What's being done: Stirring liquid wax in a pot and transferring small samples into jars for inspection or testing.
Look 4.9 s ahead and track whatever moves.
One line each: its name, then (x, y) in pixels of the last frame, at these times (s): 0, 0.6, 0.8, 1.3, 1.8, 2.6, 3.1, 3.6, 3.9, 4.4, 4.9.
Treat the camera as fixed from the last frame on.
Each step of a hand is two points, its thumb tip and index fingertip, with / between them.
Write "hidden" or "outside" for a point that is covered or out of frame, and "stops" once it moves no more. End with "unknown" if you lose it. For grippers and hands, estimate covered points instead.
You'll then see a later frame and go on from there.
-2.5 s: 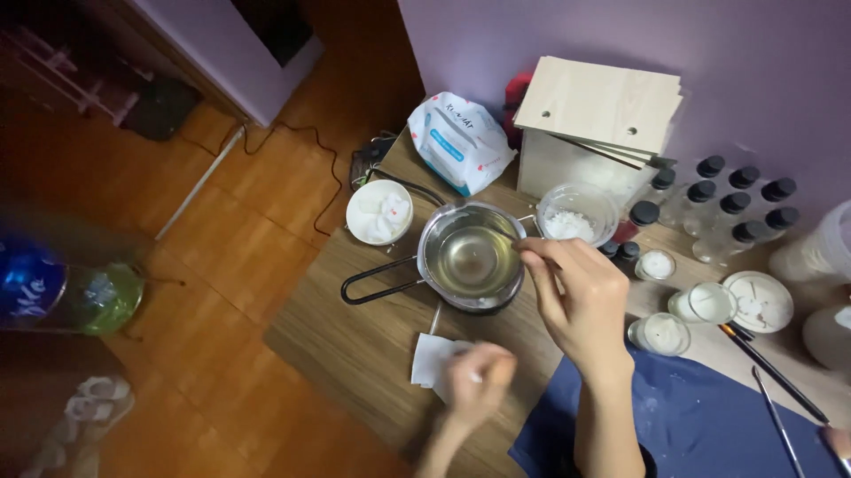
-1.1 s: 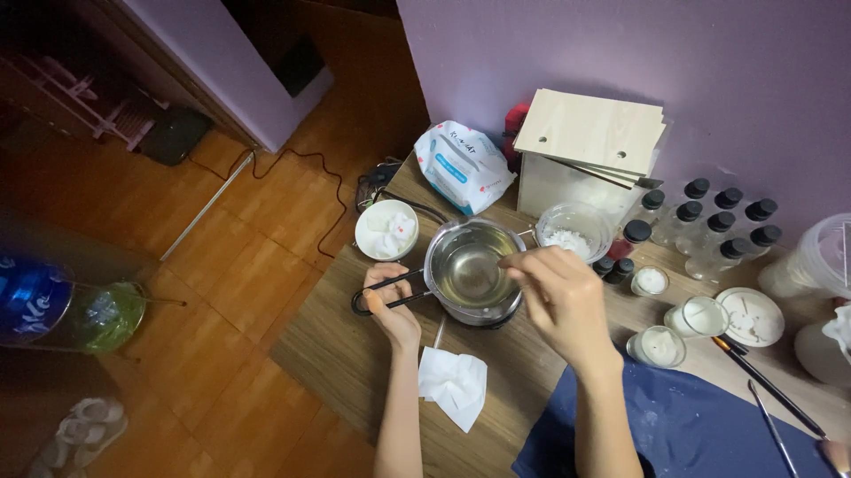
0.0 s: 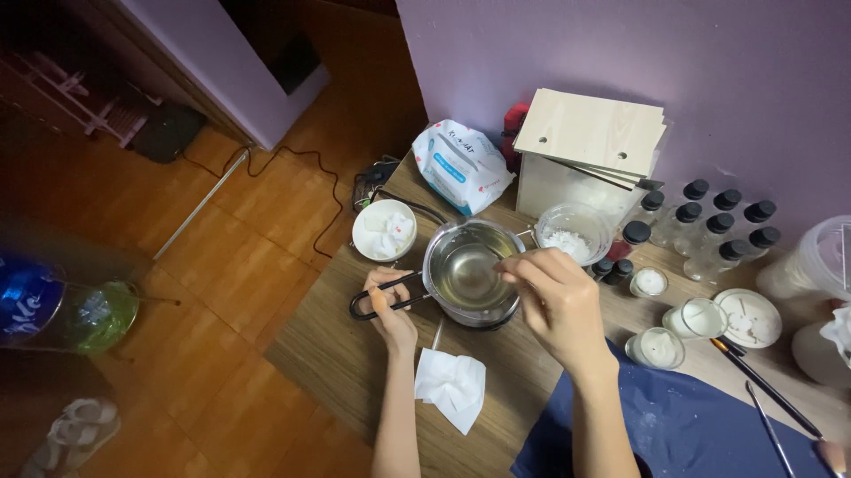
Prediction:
thin metal stirring spatula: (503, 264) (494, 267) (487, 271) (478, 271) (474, 273) (487, 266) (489, 266) (480, 266) (481, 262) stops
right hand: (507, 272)/(501, 281) (500, 273)/(491, 282) (496, 277)/(484, 287) (493, 279)/(484, 291) (486, 283)/(481, 296) (489, 270)/(486, 270) (490, 270)/(486, 272) (483, 271)/(479, 271) (484, 269)/(481, 269) (494, 268)/(489, 270) (493, 268)/(490, 272)

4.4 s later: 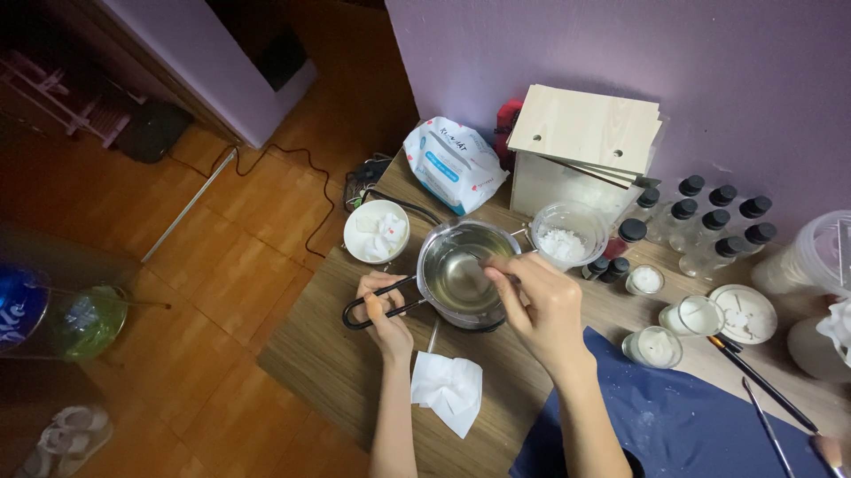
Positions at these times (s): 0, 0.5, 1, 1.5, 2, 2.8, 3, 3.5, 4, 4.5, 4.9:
thin metal stirring spatula: (487, 267) (482, 266) (499, 274) (531, 263) (522, 259) (491, 264) (487, 271) (491, 264) stops
right hand: (490, 271)/(485, 273) (489, 271)/(486, 274) (503, 264)/(500, 278) (547, 249)/(538, 269) (539, 246)/(529, 257) (503, 261)/(499, 268) (490, 271)/(490, 279) (495, 267)/(489, 272) (503, 266)/(491, 270) stops

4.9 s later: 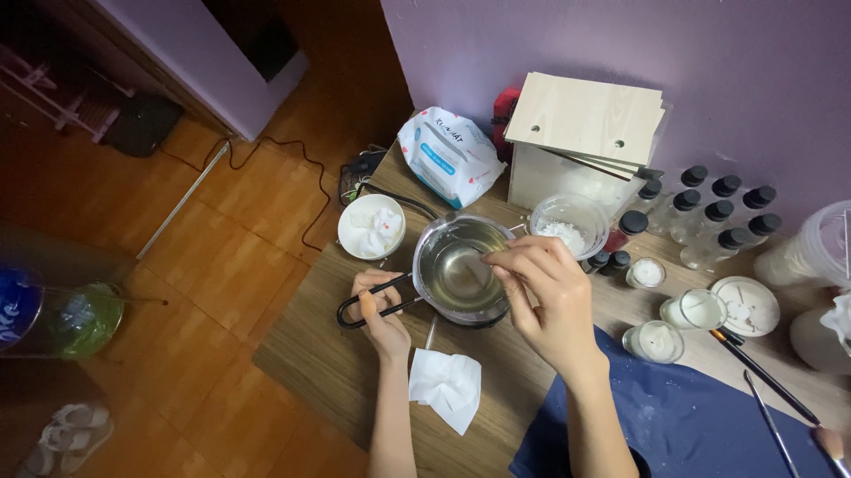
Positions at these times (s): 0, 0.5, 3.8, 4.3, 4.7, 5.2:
thin metal stirring spatula: (488, 255) (505, 249) (516, 261) (511, 266) (526, 272) (548, 282)
right hand: (499, 263)/(487, 267) (516, 258)/(504, 261) (517, 268)/(517, 267) (513, 266)/(512, 272) (530, 264)/(531, 267) (574, 269)/(559, 289)

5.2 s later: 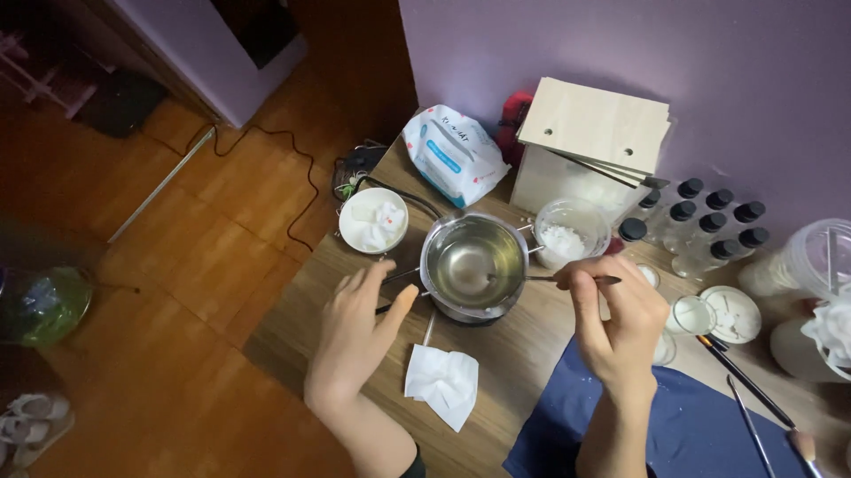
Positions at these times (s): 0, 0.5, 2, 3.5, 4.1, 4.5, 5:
thin metal stirring spatula: (552, 279) (543, 263) (550, 272) (520, 275) (526, 263) (508, 255) (526, 250)
left hand: (413, 291)/(398, 268) (469, 336)/(454, 276) (495, 304)/(494, 306) (445, 265)/(424, 247) (446, 275)/(424, 245) stops
right hand: (578, 267)/(561, 286) (560, 250)/(551, 263) (561, 256)/(552, 273) (526, 269)/(521, 279) (533, 258)/(527, 269) (519, 259)/(510, 264) (538, 255)/(522, 259)

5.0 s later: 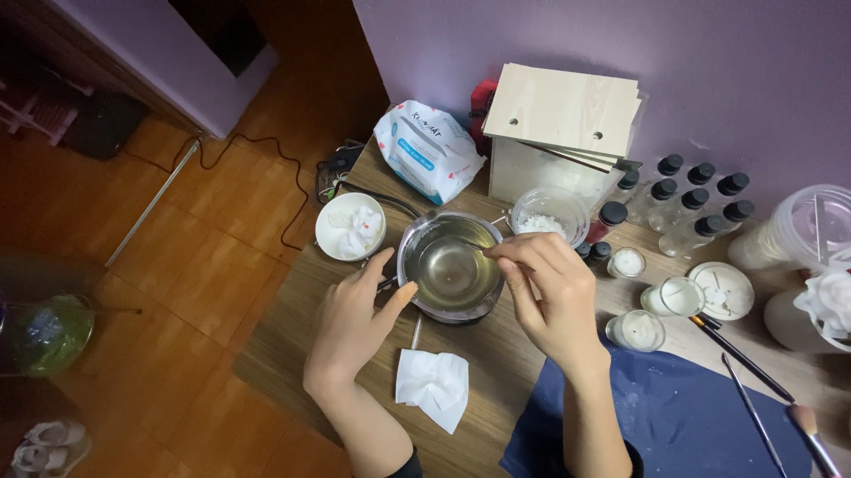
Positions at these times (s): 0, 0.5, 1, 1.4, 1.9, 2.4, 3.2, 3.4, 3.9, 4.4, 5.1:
thin metal stirring spatula: (489, 251) (486, 252) (482, 254) (478, 258) (469, 263) (473, 264) (482, 255) (494, 254) (486, 282) (488, 268) (494, 260)
left hand: (416, 285)/(392, 250) (414, 284)/(391, 252) (414, 285)/(390, 251) (412, 284)/(389, 252) (363, 288)/(376, 269) (353, 298)/(373, 289) (372, 284)/(379, 306) (379, 281)/(382, 297) (386, 280)/(379, 283) (385, 280)/(376, 281) (375, 274)/(366, 255)
right hand: (501, 256)/(487, 261) (493, 259)/(481, 263) (491, 260)/(479, 264) (483, 266)/(473, 270) (477, 270)/(468, 275) (479, 269)/(470, 275) (487, 262)/(480, 267) (498, 259)/(498, 266) (486, 277)/(488, 288) (493, 264)/(489, 274) (504, 262)/(500, 267)

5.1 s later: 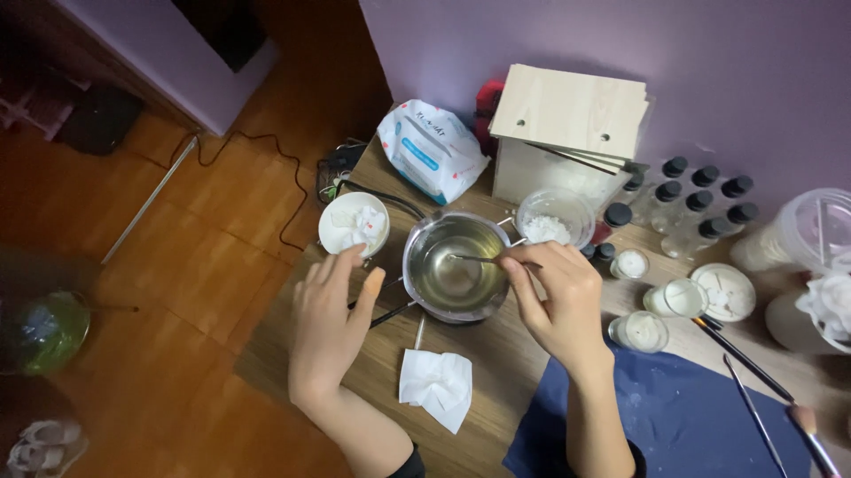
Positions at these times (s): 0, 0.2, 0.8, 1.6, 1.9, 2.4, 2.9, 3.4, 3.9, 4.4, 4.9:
thin metal stirring spatula: (496, 260) (517, 252) (714, 438) (670, 421) (667, 425) (657, 437) (639, 453) (674, 442) (704, 445) stops
left hand: (377, 273)/(368, 254) (386, 281)/(380, 262) (594, 412)/(585, 427) (596, 363)/(578, 373) (595, 370)/(579, 373) (592, 371)/(579, 372) (578, 370)/(577, 369) (591, 411)/(593, 387) (624, 456)/(603, 395) (624, 456)/(596, 393) (617, 447)/(596, 389)
right hand: (507, 261)/(502, 267) (522, 248)/(518, 261) (790, 432)/(753, 434) (677, 414)/(666, 422) (673, 421)/(666, 428) (660, 446)/(663, 460) outside outside/(680, 466) (734, 470)/(702, 456) stops

